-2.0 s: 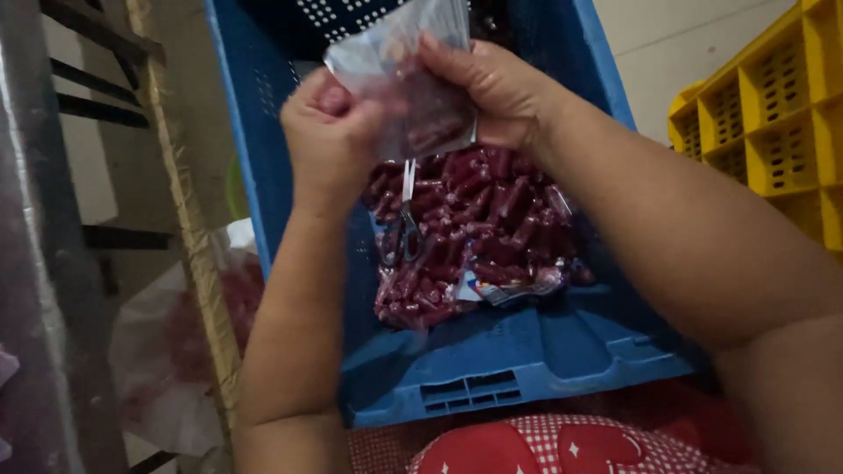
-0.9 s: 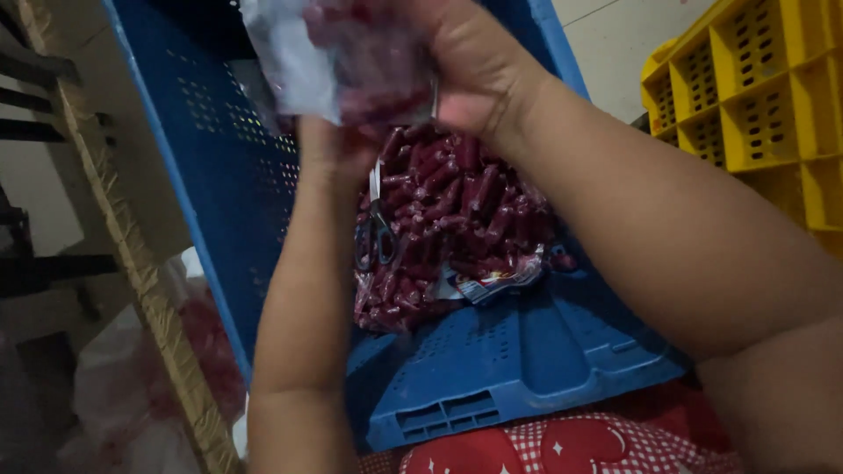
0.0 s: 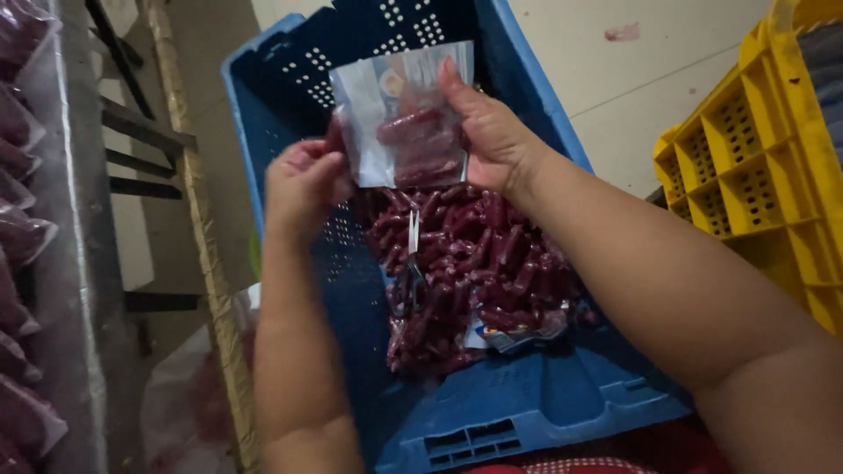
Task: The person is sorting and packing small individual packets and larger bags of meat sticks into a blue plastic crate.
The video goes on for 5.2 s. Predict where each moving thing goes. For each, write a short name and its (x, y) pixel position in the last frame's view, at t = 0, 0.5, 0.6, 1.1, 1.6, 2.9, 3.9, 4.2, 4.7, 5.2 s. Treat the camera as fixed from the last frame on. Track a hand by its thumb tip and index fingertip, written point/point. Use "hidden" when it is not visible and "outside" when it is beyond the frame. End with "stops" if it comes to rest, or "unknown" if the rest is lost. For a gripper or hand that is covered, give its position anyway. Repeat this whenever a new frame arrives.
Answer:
clear printed plastic pouch: (404, 116) (395, 126) (397, 129) (415, 114) (415, 109) (406, 121) (409, 127) (414, 138) (416, 118) (413, 127)
bunch of peeled pink casings: hidden (316, 124) (326, 120) (348, 93) (310, 112) (318, 143) (339, 128) (358, 178) (245, 292) hidden
red meat stick: (335, 134) (355, 122) (368, 119) (404, 99) hidden hidden hidden hidden hidden hidden
red meat stick: hidden hidden hidden hidden hidden (359, 133) (403, 86) (402, 88) (414, 71) (407, 78)
left hand: (343, 158)/(331, 147) (354, 138)/(343, 133) (359, 138)/(344, 141) (399, 95)/(370, 108) (318, 93)/(298, 81) (360, 157)/(355, 133) (388, 138)/(367, 139) (366, 150)/(351, 159) (252, 276)/(248, 270) (189, 343)/(179, 351)
right hand: (443, 64)/(397, 93) (426, 82)/(386, 109) (417, 93)/(393, 112) (427, 79)/(396, 86) (446, 68)/(416, 68) (461, 47)/(388, 78) (402, 112)/(400, 103) (406, 121)/(403, 111) (427, 76)/(411, 70) (423, 83)/(405, 79)

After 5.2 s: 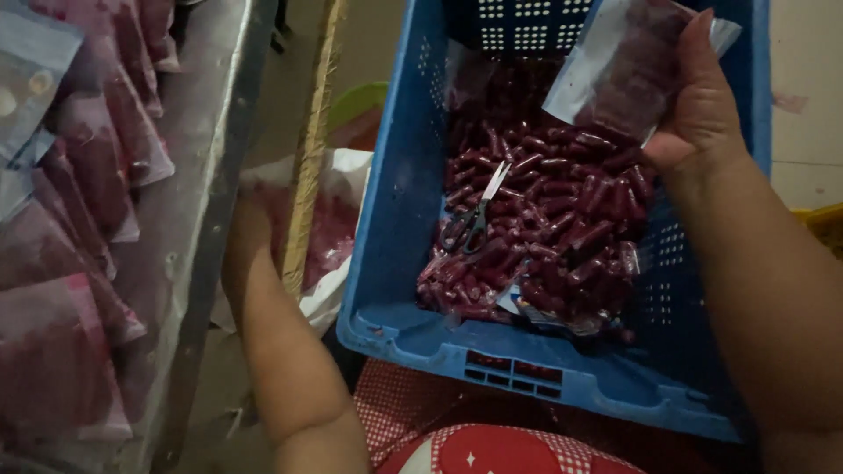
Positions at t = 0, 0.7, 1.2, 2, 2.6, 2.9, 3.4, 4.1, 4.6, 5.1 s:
clear printed plastic pouch: (630, 68) (613, 74) (558, 72) (501, 87) (486, 87) stops
clear printed plastic pouch: hidden hidden hidden hidden hidden hidden (527, 312) (534, 299) (569, 183) (515, 123)
red meat stick: (661, 13) (631, 27) (592, 13) hidden hidden hidden hidden hidden hidden hidden
left hand: (256, 179)/(239, 182) (602, 61)/(544, 29) (565, 4)/(553, 25) (488, 47)/(487, 32) (495, 175)/(497, 165) (473, 179)/(466, 170) (486, 169)/(491, 146) (489, 167)/(485, 156) (521, 188)/(542, 153) (520, 150)/(507, 139)
right hand: (696, 22)/(641, 17) (663, 35)/(604, 36) (735, 24)/(625, 37) (754, 25)/(692, 31) (611, 84)/(607, 81) (508, 266)/(494, 268) (520, 316)/(525, 312) (530, 303)/(529, 298) (576, 182)/(560, 186) (537, 127)/(544, 122)

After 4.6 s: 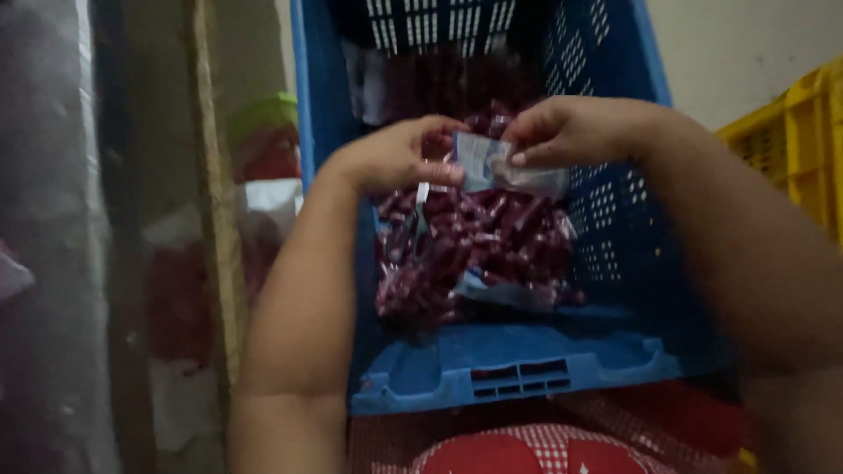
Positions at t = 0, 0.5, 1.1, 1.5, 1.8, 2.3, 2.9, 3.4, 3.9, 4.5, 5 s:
clear printed plastic pouch: (507, 166) (435, 115) (466, 135) (486, 129) (524, 94) (542, 89) (520, 98) (494, 125) (495, 118) (499, 59) (488, 67)
red meat stick: hidden hidden hidden hidden hidden (518, 175) (472, 95) hidden hidden (467, 83) (480, 96)
left hand: (463, 180)/(469, 141) (445, 141)/(428, 133) (472, 152)/(465, 131) (469, 130)/(457, 137) (482, 115)/(477, 129) (532, 191)/(510, 190) (466, 98)/(464, 89) (487, 137)/(489, 125) (474, 137)/(473, 117) (465, 84)/(451, 89) (454, 111)/(444, 119)
right hand: (516, 164)/(501, 171) (464, 116)/(464, 110) (461, 130)/(473, 130) (493, 101)/(503, 122) (556, 65)/(536, 27) (555, 49)/(548, 42) (538, 62)/(529, 45) (487, 107)/(472, 81) (485, 90)/(471, 85) (522, 67)/(483, 73) (496, 81)/(486, 69)

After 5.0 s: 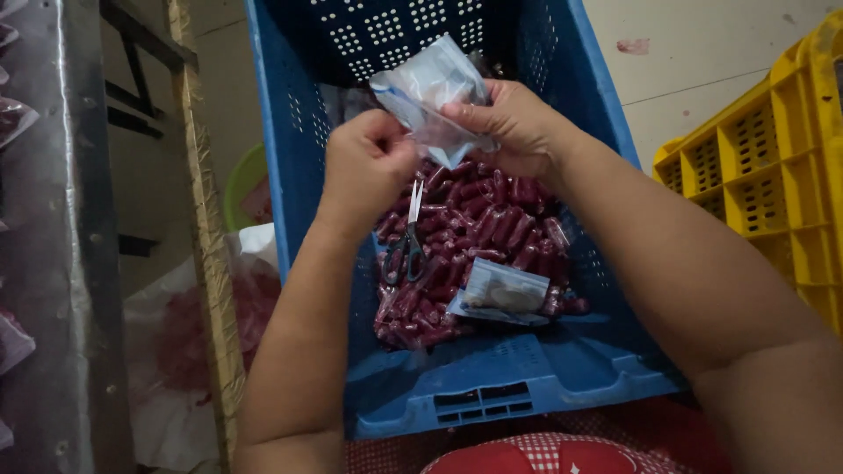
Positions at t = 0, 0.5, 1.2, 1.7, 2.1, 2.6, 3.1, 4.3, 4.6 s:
clear printed plastic pouch: (435, 100) (440, 99) (444, 92) (463, 96) (470, 76) (476, 42) (463, 45) (450, 74) (461, 69)
red meat stick: (428, 129) (420, 111) (466, 144) (481, 118) (470, 92) (480, 101) (471, 108) (468, 132) (473, 122)
red meat stick: hidden hidden hidden hidden hidden (488, 191) (361, 89) (382, 98) (370, 98)
left hand: (407, 146)/(396, 156) (418, 144)/(417, 120) (426, 157)/(430, 133) (395, 103)/(397, 98) (497, 219)/(499, 209) (494, 208)/(488, 194) (351, 96)/(338, 80) (368, 101)/(354, 93) (357, 101)/(352, 85)
right hand: (445, 111)/(441, 98) (457, 96)/(447, 98) (467, 92)/(449, 86) (495, 58)/(465, 52) (503, 44)/(481, 42) (521, 4)/(469, 17) (501, 18)/(457, 36) (481, 41)/(453, 58) (490, 37)/(456, 53)

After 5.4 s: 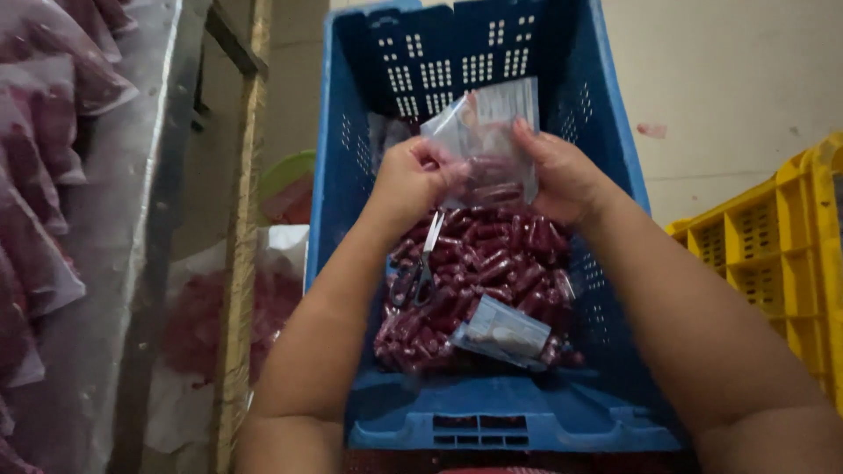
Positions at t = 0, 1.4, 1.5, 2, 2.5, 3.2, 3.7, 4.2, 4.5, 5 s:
clear printed plastic pouch: (485, 142) (502, 111) (504, 113) (469, 155) (487, 142) (515, 125) (505, 106) (478, 128) (469, 142) (484, 133)
red meat stick: (497, 194) (503, 171) (507, 170) (480, 204) (495, 187) (517, 160) (505, 168) hidden hidden hidden
red meat stick: (472, 167) (508, 147) (512, 146) hidden hidden hidden hidden hidden hidden hidden
red meat stick: hidden hidden (419, 154) (437, 155) (476, 123) hidden hidden hidden hidden hidden
red meat stick: hidden hidden hidden hidden hidden hidden (462, 205) (442, 126) (441, 128) (465, 122)
left hand: (476, 173)/(457, 165) (450, 202)/(451, 202) (421, 163)/(420, 155) (458, 166)/(442, 163) (441, 143)/(424, 123) (493, 222)/(485, 223) (470, 226)/(472, 225) (424, 121)/(411, 114) (431, 119)/(411, 122) (447, 142)/(422, 136)
right hand: (515, 116)/(485, 135) (559, 80)/(502, 93) (562, 80)/(499, 93) (481, 131)/(478, 145) (504, 123)/(491, 123) (566, 86)/(523, 88) (573, 72)/(503, 85) (514, 103)/(480, 112) (474, 137)/(473, 129) (506, 118)/(483, 115)

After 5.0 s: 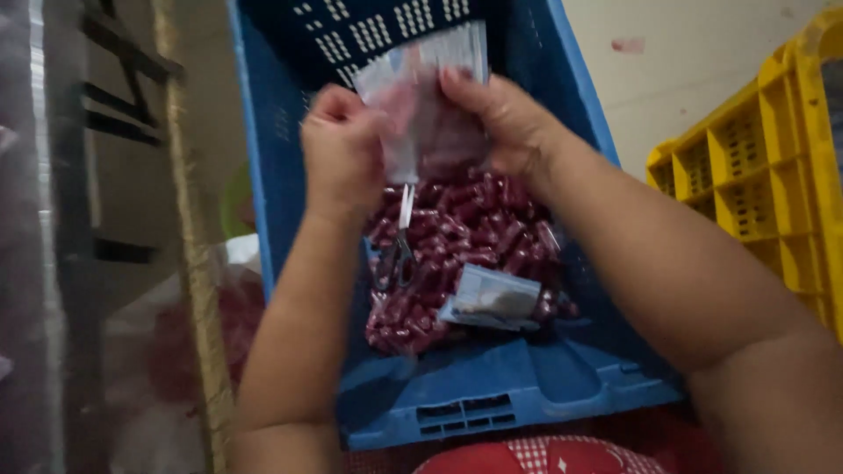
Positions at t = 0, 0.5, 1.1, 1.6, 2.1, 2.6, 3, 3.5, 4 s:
clear printed plastic pouch: (425, 103) (458, 81) (454, 60) (423, 99) (411, 135) (410, 134) (416, 129) (472, 83) (441, 105)
bunch of peeled pink casings: hidden hidden hidden (335, 132) (353, 141) (358, 154) (362, 164) (196, 290) hidden
red meat stick: hidden (491, 181) (447, 152) (387, 111) (396, 123) (408, 95) (417, 82) hidden hidden
left hand: (388, 120)/(357, 121) (499, 185)/(498, 188) (445, 141)/(447, 134) (377, 133)/(366, 122) (406, 138)/(376, 149) (407, 139)/(381, 137) (370, 144)/(339, 142) (193, 276)/(195, 282) (198, 286)/(200, 276)
right hand: (442, 82)/(422, 82) (516, 17)/(468, 31) outside/(442, 4) (472, 40)/(409, 77) (403, 130)/(403, 115) (408, 109)/(402, 114) (428, 88)/(405, 94) (496, 27)/(471, 35) (461, 51)/(437, 60)

